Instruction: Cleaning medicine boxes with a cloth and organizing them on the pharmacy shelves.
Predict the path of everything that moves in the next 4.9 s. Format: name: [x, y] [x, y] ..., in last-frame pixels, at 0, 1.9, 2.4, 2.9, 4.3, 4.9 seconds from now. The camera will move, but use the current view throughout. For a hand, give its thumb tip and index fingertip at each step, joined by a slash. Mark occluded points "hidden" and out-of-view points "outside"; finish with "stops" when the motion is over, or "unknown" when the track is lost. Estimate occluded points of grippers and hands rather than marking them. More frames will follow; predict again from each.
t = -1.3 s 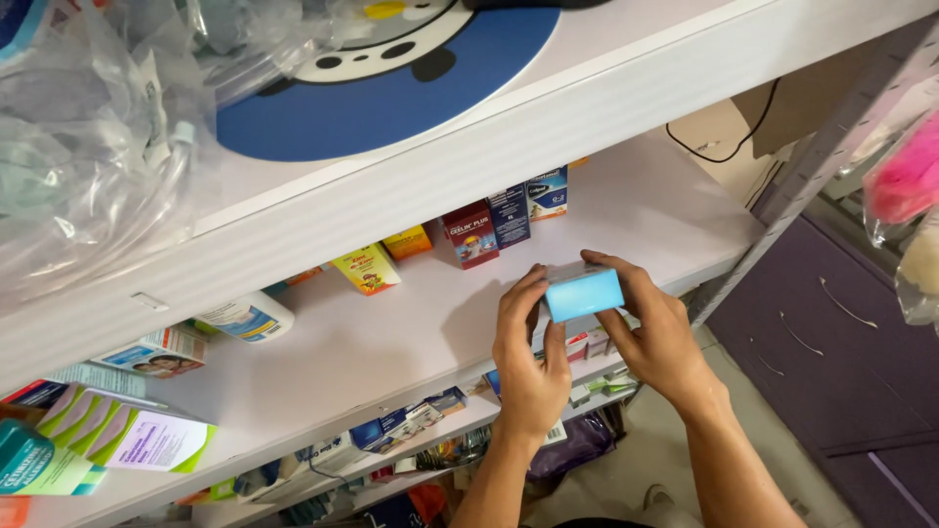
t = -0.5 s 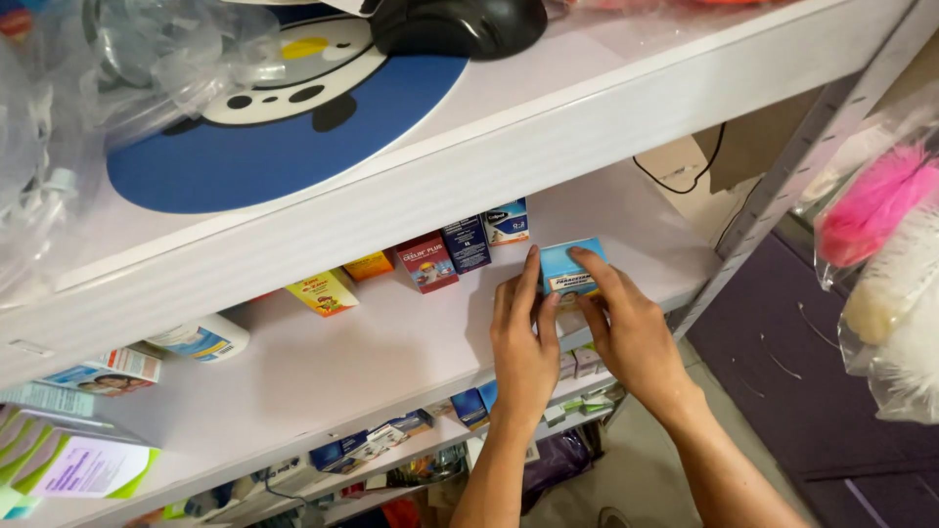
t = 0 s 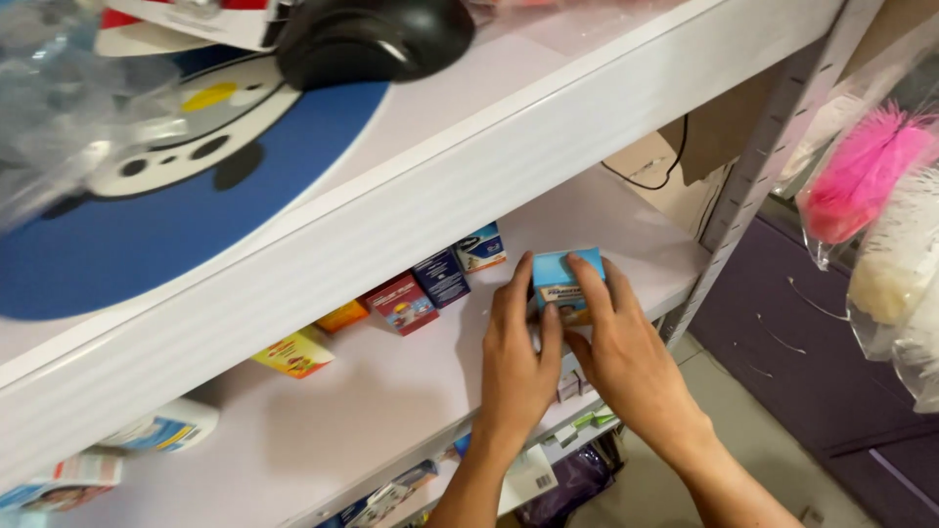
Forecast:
light blue paracetamol box: [566, 283] hidden [544, 199] [542, 202] hidden hidden
lilac and green medicine box: outside outside outside outside outside [282, 482]
left hand: [552, 309]/[526, 255] [513, 248]/[511, 242] unknown
right hand: [570, 336]/[579, 257] [548, 210]/[543, 200] [541, 252]/[543, 233] [538, 258]/[538, 247] outside outside

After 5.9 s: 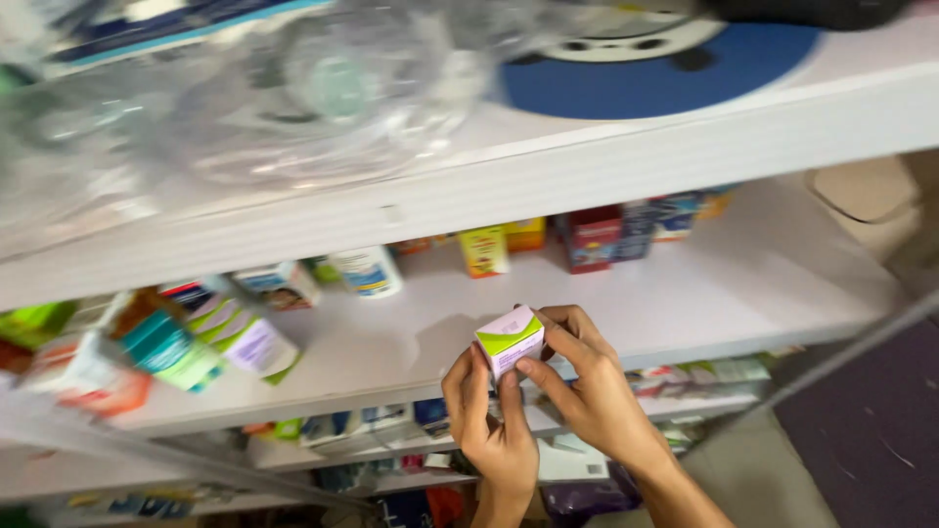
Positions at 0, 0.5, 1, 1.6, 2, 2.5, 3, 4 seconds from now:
lilac and green medicine box: [511, 342] [672, 298] [694, 282] [757, 264] [733, 209] [712, 160] [696, 121] [671, 119]
left hand: [507, 374]/[479, 344] [690, 318]/[667, 268] [712, 294]/[707, 243] [780, 277]/[780, 225] [778, 210]/[774, 183] [772, 241]/[758, 230] [753, 235]/[748, 229] [749, 261]/[756, 244]
right hand: [521, 364]/[522, 328] [706, 316]/[722, 272] [730, 293]/[749, 258] [803, 280]/[813, 227] [781, 207]/[793, 162] unknown

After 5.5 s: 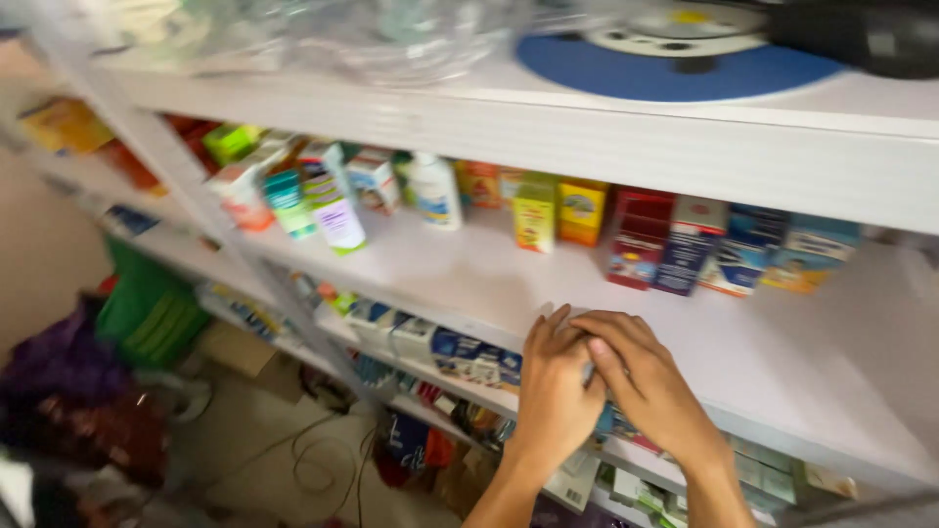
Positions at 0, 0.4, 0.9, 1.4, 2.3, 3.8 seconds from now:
lilac and green medicine box: [337, 220] [337, 220] [337, 220] [327, 223] [437, 243] [901, 318]
left hand: [603, 363]/[603, 333] [411, 336]/[409, 321] [321, 267]/[293, 245] [320, 249]/[305, 231] [425, 264]/[425, 249] [859, 395]/[857, 342]
right hand: [594, 339]/[581, 324] [399, 336]/[396, 309] [342, 261]/[355, 225] [339, 237]/[350, 211] [447, 263]/[467, 233] [895, 331]/outside

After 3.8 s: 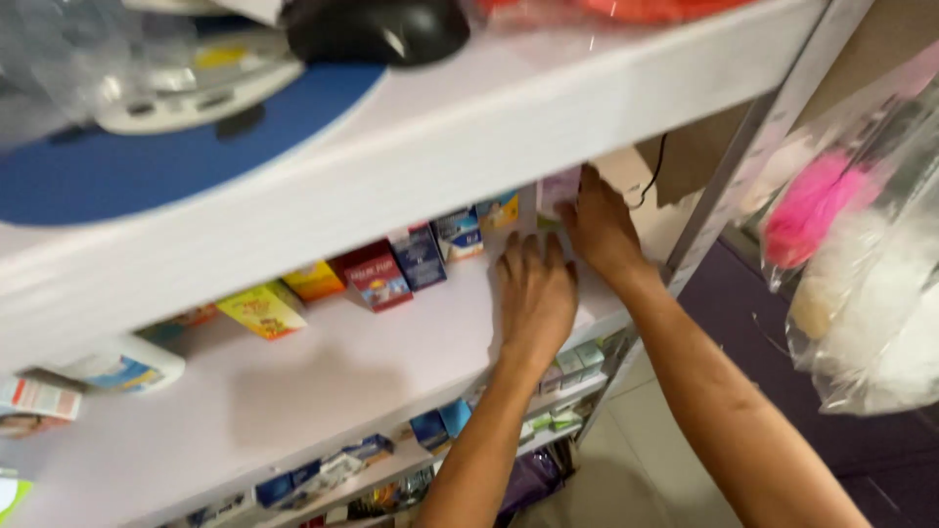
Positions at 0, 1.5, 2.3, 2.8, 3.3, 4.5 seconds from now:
lilac and green medicine box: [558, 195] [528, 156] [523, 162] hidden hidden hidden
left hand: [572, 267]/[547, 231] [594, 299]/[586, 259] [551, 287]/[525, 257] [359, 490]/[321, 462] outside outside
right hand: [562, 204]/[579, 166] [530, 174]/[537, 142] [542, 229]/[555, 209] [400, 477]/[378, 423] outside outside

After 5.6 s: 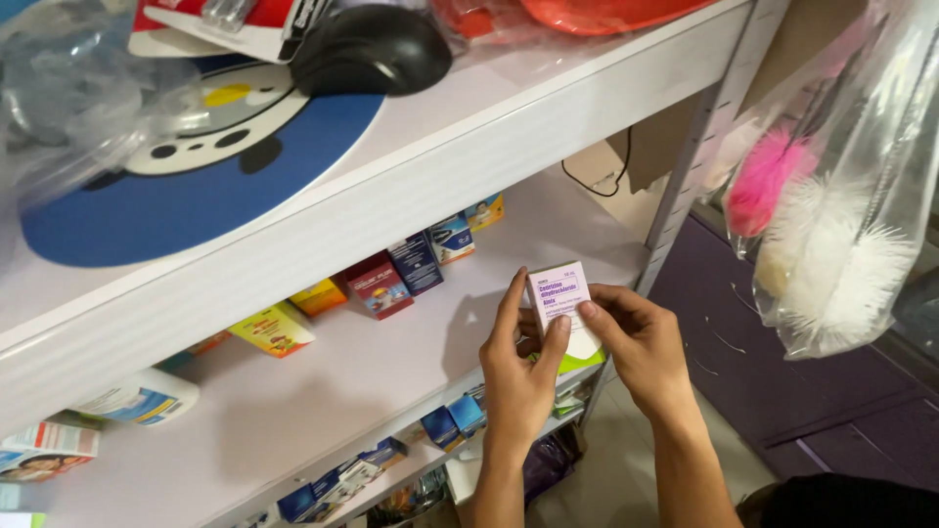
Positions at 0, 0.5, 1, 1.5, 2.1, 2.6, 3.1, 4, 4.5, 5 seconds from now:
lilac and green medicine box: [565, 314] [566, 283] [553, 263] [550, 276] [375, 366] [163, 483] outside [66, 518] [69, 520] [74, 522]
left hand: [564, 321]/[523, 268] [568, 290]/[535, 236] [548, 279]/[518, 239] [539, 296]/[511, 251] [352, 396]/[300, 366] outside/[26, 518] outside outside outside outside
right hand: [586, 309]/[579, 295] [584, 282]/[581, 263] [564, 268]/[569, 244] [563, 280]/[563, 261] [370, 377]/[364, 344] [130, 524]/[120, 482] outside outside outside outside

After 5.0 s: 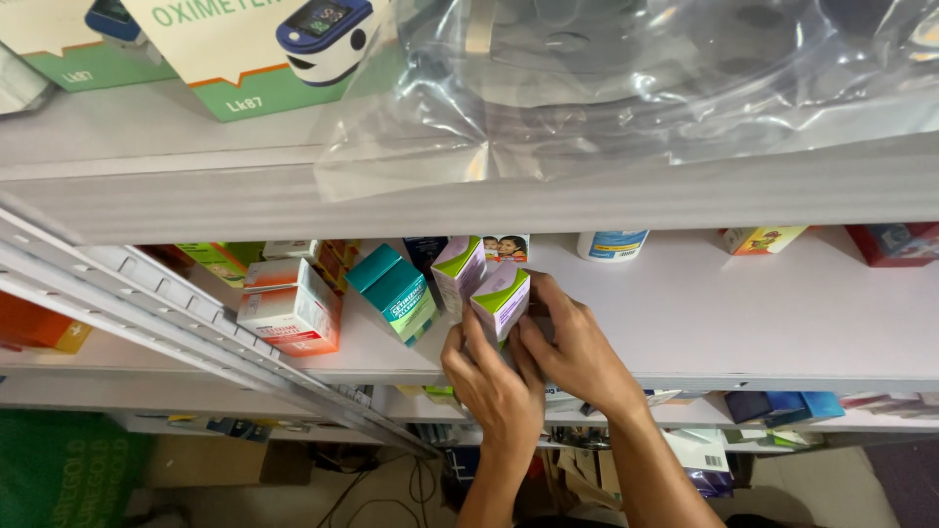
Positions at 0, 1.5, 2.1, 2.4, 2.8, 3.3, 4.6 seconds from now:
lilac and green medicine box: [502, 301] [598, 324] outside outside outside outside outside
left hand: [515, 331]/[463, 306] [604, 373]/[556, 339] outside outside outside outside outside
right hand: [524, 318]/[524, 284] [618, 348]/[608, 305] outside outside outside outside outside

